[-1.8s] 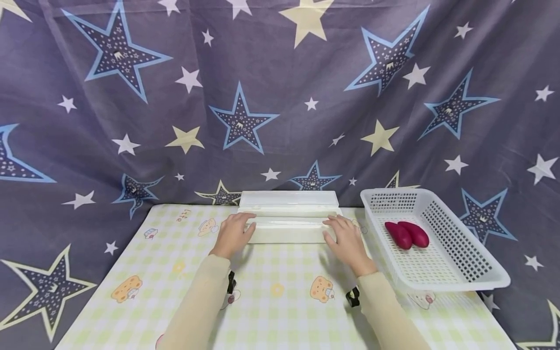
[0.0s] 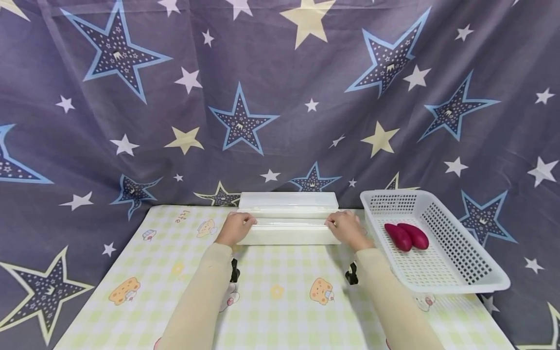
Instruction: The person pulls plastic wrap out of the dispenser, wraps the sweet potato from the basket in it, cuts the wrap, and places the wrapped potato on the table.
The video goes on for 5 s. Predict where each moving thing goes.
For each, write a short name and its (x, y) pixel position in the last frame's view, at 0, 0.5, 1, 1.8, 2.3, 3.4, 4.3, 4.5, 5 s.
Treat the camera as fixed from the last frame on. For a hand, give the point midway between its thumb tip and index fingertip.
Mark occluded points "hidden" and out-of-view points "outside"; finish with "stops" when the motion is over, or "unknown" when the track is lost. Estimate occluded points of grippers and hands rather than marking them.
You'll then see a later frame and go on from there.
clear plastic wrap sheet: (290, 225) (289, 223) (290, 222) (290, 219) (291, 214) (292, 205) (293, 195) (293, 194) (293, 190)
left hand: (249, 220) (249, 217) (248, 216) (248, 211) (246, 206) (243, 192) (237, 179) (236, 176) (233, 171)
right hand: (318, 223) (317, 223) (318, 221) (321, 213) (322, 208) (329, 194) (336, 182) (338, 179) (342, 174)

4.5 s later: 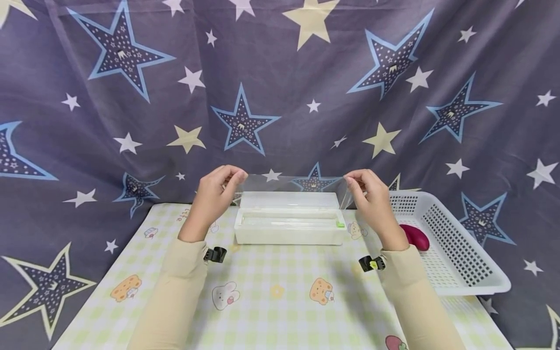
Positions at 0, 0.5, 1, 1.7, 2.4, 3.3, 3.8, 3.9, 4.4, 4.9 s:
clear plastic wrap sheet: (294, 193) (294, 190) (294, 185) (295, 188) (294, 206) (296, 234) (295, 247) (296, 249) (295, 252) (294, 261)
left hand: (238, 176) (235, 170) (232, 164) (232, 171) (235, 185) (248, 225) (249, 242) (249, 244) (246, 252) (245, 271)
right hand: (339, 179) (343, 174) (346, 168) (348, 174) (341, 195) (334, 224) (329, 243) (329, 245) (331, 252) (331, 272)

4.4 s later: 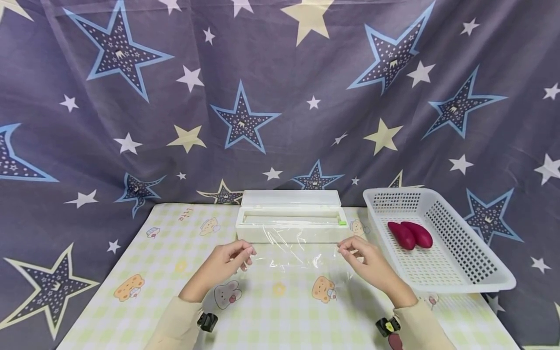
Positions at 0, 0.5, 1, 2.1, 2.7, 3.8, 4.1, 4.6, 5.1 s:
clear plastic wrap sheet: (296, 251) (295, 260) (295, 267) (295, 275) (297, 281) stops
left hand: (247, 251) (247, 270) (247, 285) (251, 303) (252, 269) (255, 241) (258, 239) (264, 245) (266, 251)
right hand: (333, 250) (333, 271) (332, 288) (326, 296) (320, 273) (335, 236) (344, 226) (361, 211) (381, 210)

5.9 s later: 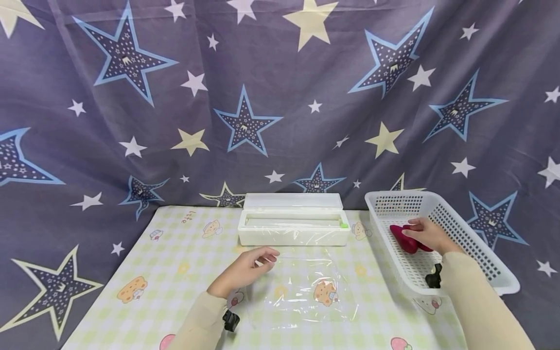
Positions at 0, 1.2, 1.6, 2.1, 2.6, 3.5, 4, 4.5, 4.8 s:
purple sweet potato: (404, 239) (402, 238) (401, 234) (400, 225) (391, 217) (359, 227) (339, 244) (328, 248) (324, 247)
left hand: (270, 257) (283, 260) (288, 257) (292, 253) (295, 250) (308, 245) (314, 240) stops
right hand: (396, 226) (396, 236) (397, 232) (394, 223) (384, 216) (355, 226) (338, 243) (329, 247) (326, 246)

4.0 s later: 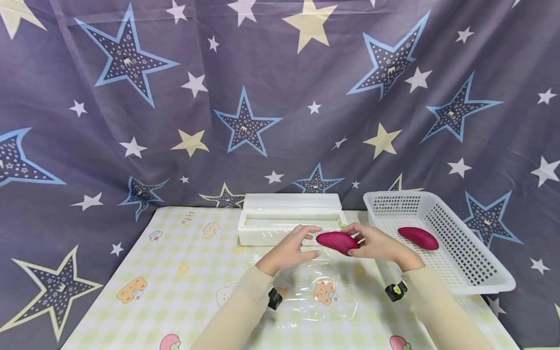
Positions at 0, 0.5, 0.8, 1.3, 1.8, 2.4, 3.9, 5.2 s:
purple sweet potato: (338, 243) (328, 247) (323, 246) (316, 243) (310, 248) (304, 261) (303, 296) (302, 299)
left hand: (314, 240) (316, 244) (315, 242) (307, 239) (295, 244) (288, 259) (284, 295) (283, 299)
right hand: (337, 242) (328, 247) (325, 245) (318, 244) (313, 248) (307, 261) (305, 293) (307, 294)

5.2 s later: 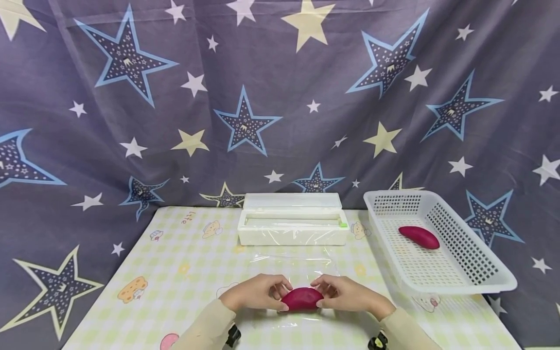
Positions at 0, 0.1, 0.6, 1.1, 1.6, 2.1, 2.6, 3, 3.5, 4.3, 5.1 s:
clear plastic wrap sheet: (297, 274) (297, 274) (297, 274) (297, 274) (297, 274) (295, 272) (295, 268) (295, 267) (295, 262) (295, 258) (294, 258)
purple sweet potato: (302, 298) (302, 299) (300, 299) (300, 299) (300, 299) (300, 299) (301, 296) (301, 294) (299, 284) (300, 276) (300, 276)
left hand: (283, 298) (282, 299) (268, 302) (259, 317) (261, 324) (261, 314) (267, 295) (272, 289) (270, 277) (269, 267) (292, 277)
right hand: (307, 293) (307, 294) (313, 294) (322, 304) (324, 315) (323, 310) (322, 296) (314, 288) (313, 277) (312, 270) (313, 270)

